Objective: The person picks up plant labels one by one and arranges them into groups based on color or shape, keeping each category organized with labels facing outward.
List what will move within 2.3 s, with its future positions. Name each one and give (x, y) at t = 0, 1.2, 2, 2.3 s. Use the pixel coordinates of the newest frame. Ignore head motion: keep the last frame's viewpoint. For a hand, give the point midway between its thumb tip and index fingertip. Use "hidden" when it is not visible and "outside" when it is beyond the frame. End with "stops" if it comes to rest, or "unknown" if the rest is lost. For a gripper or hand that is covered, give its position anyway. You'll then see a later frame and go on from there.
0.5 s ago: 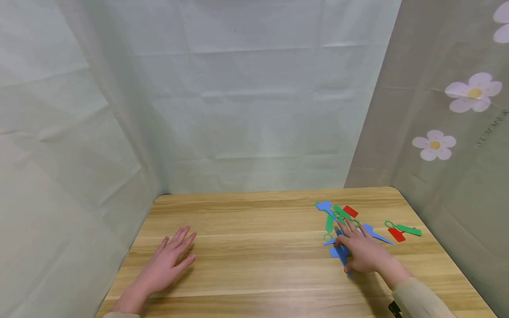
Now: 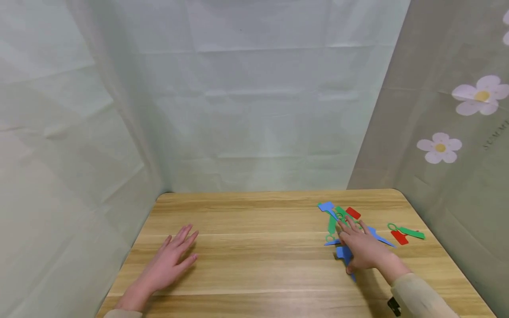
blue T-shaped plant label: (343, 255) (321, 248) (243, 230) (222, 233)
left hand: (189, 245) (182, 243) (181, 242) (178, 242)
right hand: (338, 265) (320, 245) (238, 226) (217, 228)

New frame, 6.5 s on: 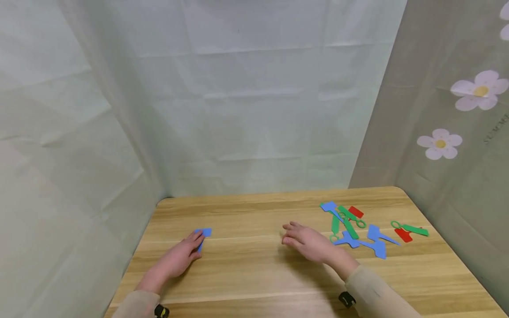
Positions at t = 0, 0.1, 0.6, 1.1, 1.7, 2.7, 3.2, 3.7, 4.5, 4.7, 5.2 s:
right hand: (274, 243) (275, 243) (279, 243) (296, 240) (318, 235) (339, 233) (337, 224) (331, 218) (325, 208) stops

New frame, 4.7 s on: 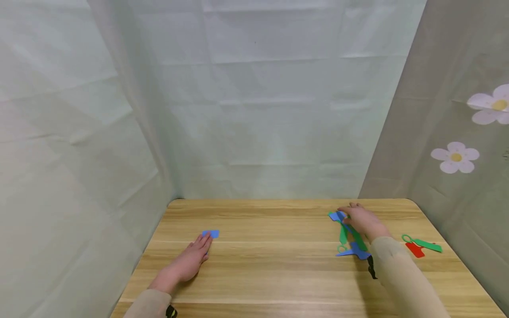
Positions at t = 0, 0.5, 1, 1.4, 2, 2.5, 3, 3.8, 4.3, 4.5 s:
blue T-shaped plant label: (339, 218) (340, 218) (340, 218) (340, 218) (339, 217) (340, 216) (345, 217) (325, 216) (309, 219) (303, 220)
right hand: (332, 217) (333, 219) (333, 219) (335, 220) (334, 219) (335, 218) (336, 213) (322, 209) (306, 214) (301, 216)

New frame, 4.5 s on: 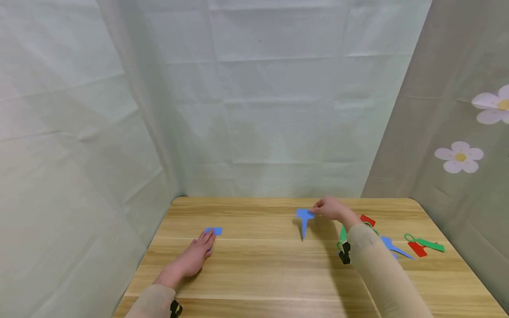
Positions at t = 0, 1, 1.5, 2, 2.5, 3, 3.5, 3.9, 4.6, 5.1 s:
blue T-shaped plant label: (305, 218) (267, 222) (247, 229) (234, 233) (231, 236) stops
right hand: (303, 214) (264, 217) (244, 223) (233, 228) (229, 229) stops

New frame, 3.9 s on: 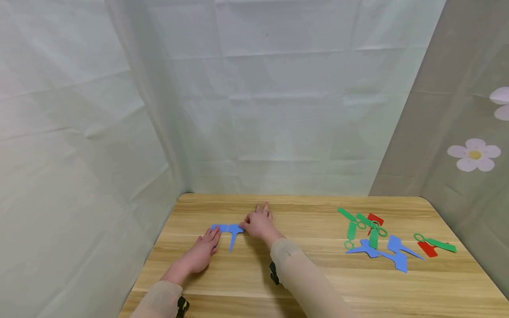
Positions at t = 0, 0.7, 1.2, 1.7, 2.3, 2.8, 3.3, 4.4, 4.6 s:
left hand: (209, 242) (209, 241) (210, 242) (210, 241) (209, 241) (210, 241) (221, 236) (227, 240) (226, 240)
right hand: (233, 227) (233, 228) (233, 227) (233, 227) (234, 226) (235, 223) (243, 218) (264, 215) (266, 216)

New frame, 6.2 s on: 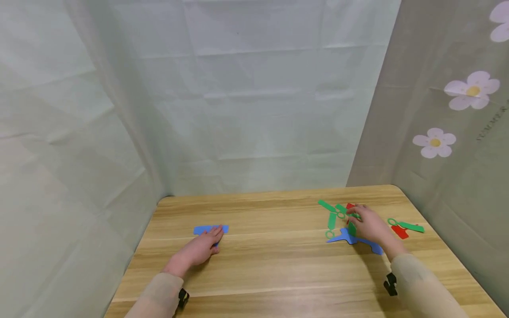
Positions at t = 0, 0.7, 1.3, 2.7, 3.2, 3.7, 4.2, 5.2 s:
blue T-shaped plant label: (374, 231) (374, 231) (373, 230) (372, 229) (373, 229) (373, 229) (376, 227) (362, 216)
right hand: (340, 218) (364, 227) (365, 232) (365, 230) (365, 229) (365, 228) (370, 225) (360, 211)

